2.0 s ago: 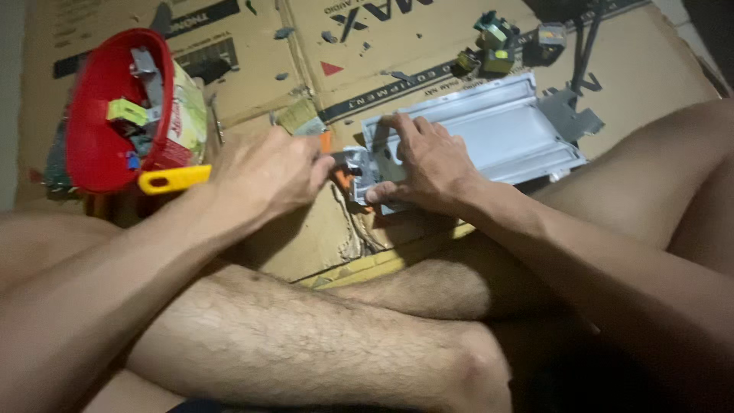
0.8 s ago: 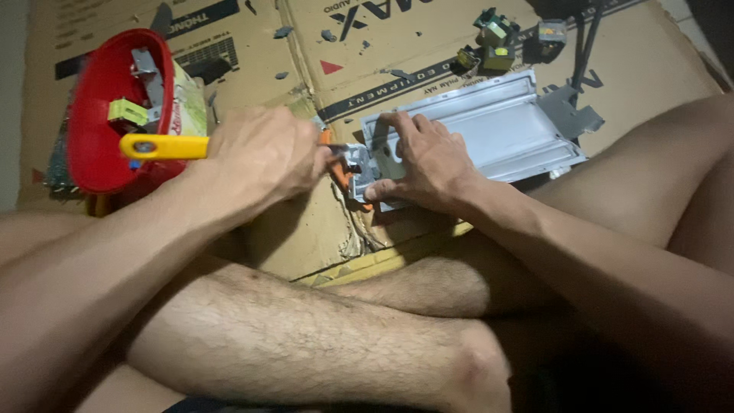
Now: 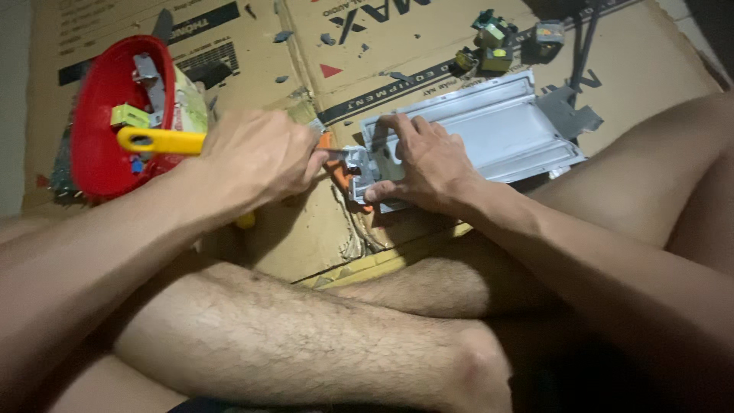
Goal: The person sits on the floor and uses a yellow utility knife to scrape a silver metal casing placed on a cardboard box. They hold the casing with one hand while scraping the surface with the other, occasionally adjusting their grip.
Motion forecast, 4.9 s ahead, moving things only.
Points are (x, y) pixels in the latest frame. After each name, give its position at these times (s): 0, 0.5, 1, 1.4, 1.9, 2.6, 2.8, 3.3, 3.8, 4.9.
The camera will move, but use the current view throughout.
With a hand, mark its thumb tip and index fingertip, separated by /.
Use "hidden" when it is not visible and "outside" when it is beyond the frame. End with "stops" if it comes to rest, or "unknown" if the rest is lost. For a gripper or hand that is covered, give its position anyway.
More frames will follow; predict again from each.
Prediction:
yellow utility knife: (193, 143) (198, 125) (196, 131) (193, 136) (191, 135) (197, 160) (191, 165) (193, 139) (178, 118) (201, 113)
left hand: (313, 157)/(287, 168) (315, 155)/(284, 165) (314, 154)/(287, 165) (314, 158)/(288, 167) (308, 149)/(288, 167) (316, 178)/(294, 193) (315, 168)/(298, 183) (316, 151)/(292, 170) (315, 154)/(281, 162) (313, 148)/(277, 160)

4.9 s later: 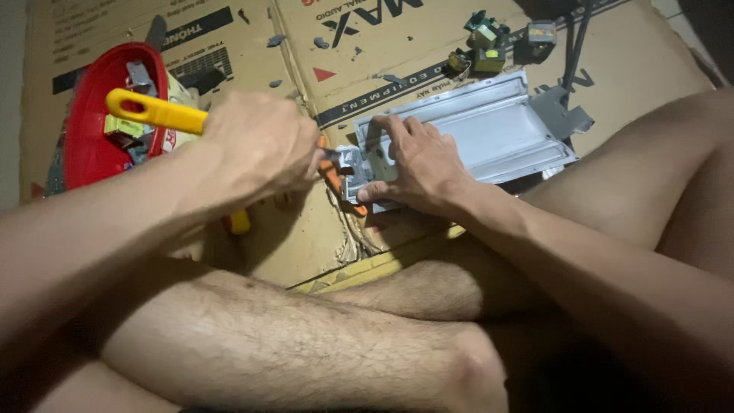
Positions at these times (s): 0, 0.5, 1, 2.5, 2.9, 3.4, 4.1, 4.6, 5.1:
yellow utility knife: (193, 120) (190, 144) (180, 200) (207, 184) (208, 182) (208, 175) (209, 182) (209, 187) (214, 185)
silver metal casing: (463, 141) (462, 141) (457, 160) stops
left hand: (306, 153)/(271, 166) (314, 163)/(292, 178) (302, 172)/(309, 183) (318, 184)/(307, 198) (322, 187)/(305, 205) (320, 168)/(301, 191) (326, 178)/(307, 193) (324, 180)/(307, 199) (329, 177)/(310, 195)
right hand: (360, 199)/(375, 127) (360, 198)/(372, 128) (388, 192)/(381, 122) (381, 218)/(389, 126) stops

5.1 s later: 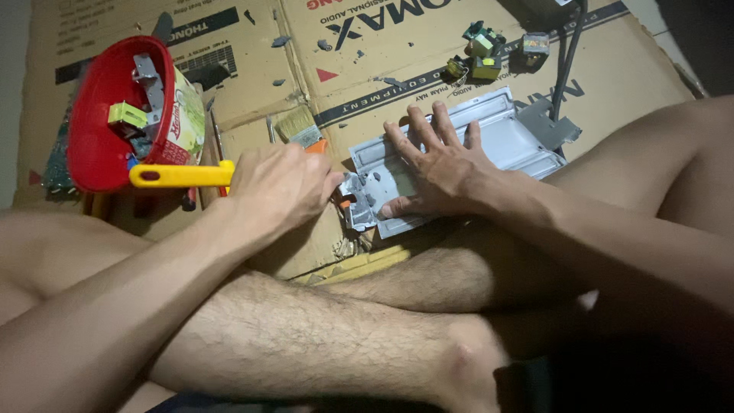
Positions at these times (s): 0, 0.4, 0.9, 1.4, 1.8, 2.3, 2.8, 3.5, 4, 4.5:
left hand: (330, 172)/(310, 190) (330, 168)/(311, 187) (336, 184)/(315, 195) (326, 174)/(306, 188) (328, 187)/(308, 203) (333, 181)/(309, 201) (331, 165)/(308, 185) (323, 176)/(307, 193) (329, 177)/(306, 191) (333, 177)/(315, 191)

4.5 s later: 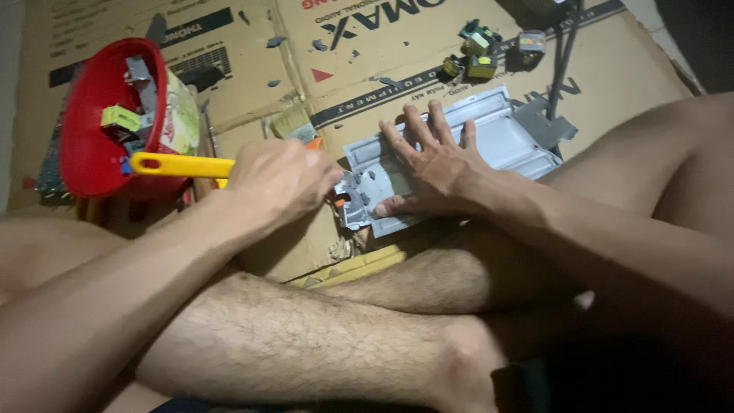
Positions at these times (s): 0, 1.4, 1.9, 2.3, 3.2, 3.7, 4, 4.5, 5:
yellow utility knife: (220, 169) (208, 170) (207, 178) (218, 182) (210, 172) (210, 192) (202, 195) stops
left hand: (329, 179)/(311, 193) (319, 178)/(299, 196) (324, 183)/(307, 202) (327, 184)/(306, 203) (323, 169)/(303, 192) (330, 183)/(308, 204) (323, 193)/(302, 212) (314, 168)/(297, 189) (315, 179)/(301, 199)

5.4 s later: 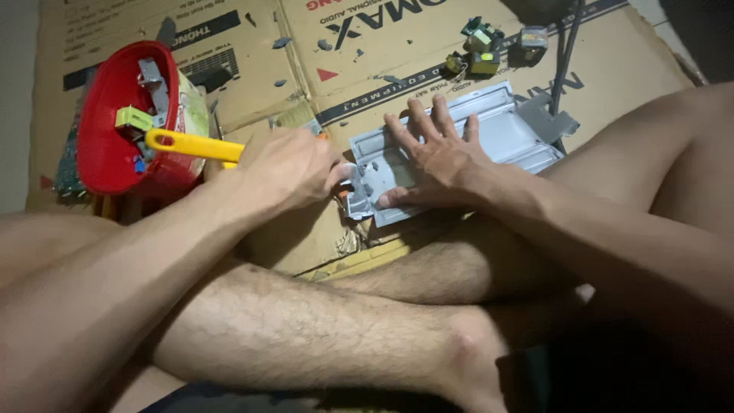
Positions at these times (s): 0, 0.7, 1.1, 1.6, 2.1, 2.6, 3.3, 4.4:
yellow utility knife: (232, 151) (229, 160) (220, 173) (235, 153) (231, 167) (238, 141) (235, 134) (241, 141)
left hand: (339, 172)/(316, 192) (341, 168)/(320, 185) (338, 172)/(319, 196) (344, 165)/(323, 184) (348, 170)/(325, 182) (344, 150)/(318, 171) (343, 149)/(321, 163) (357, 195)/(333, 203)

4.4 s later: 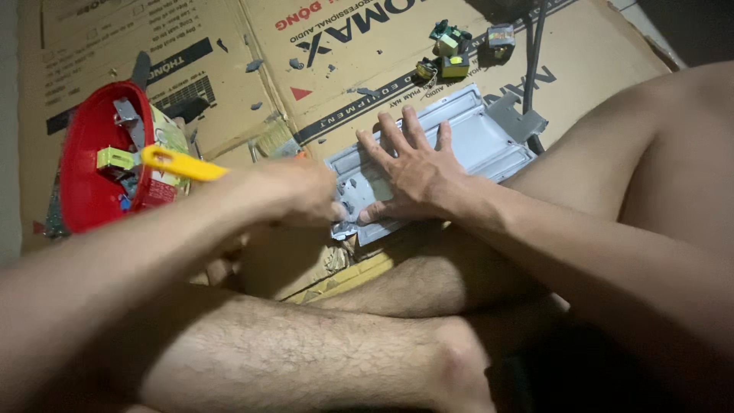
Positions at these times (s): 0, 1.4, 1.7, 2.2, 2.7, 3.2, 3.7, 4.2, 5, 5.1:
yellow utility knife: (214, 173) (200, 195) (192, 205) (199, 210) (171, 221) (179, 224) (206, 215) (250, 215) (284, 205) (283, 205)
silver metal casing: (430, 164) (429, 162) (429, 162) (428, 160) (420, 148) (387, 162) (304, 178) (298, 189) stops
left hand: (337, 212)/(315, 222) (320, 193)/(298, 212) (311, 185)/(295, 214) (311, 187)/(297, 209) (283, 165)/(272, 187) (270, 152)/(266, 162) (307, 155)/(308, 169) (348, 166)/(343, 179) (375, 175)/(374, 183) (372, 171)/(372, 177)
right hand: (357, 220)/(363, 137) (354, 216)/(360, 132) (358, 217)/(361, 133) (356, 214)/(359, 131) (346, 164)/(370, 103) (375, 98)/(394, 114) (364, 173)/(382, 198) (408, 144)/(406, 151) (392, 140)/(400, 165) (393, 139)/(400, 164)

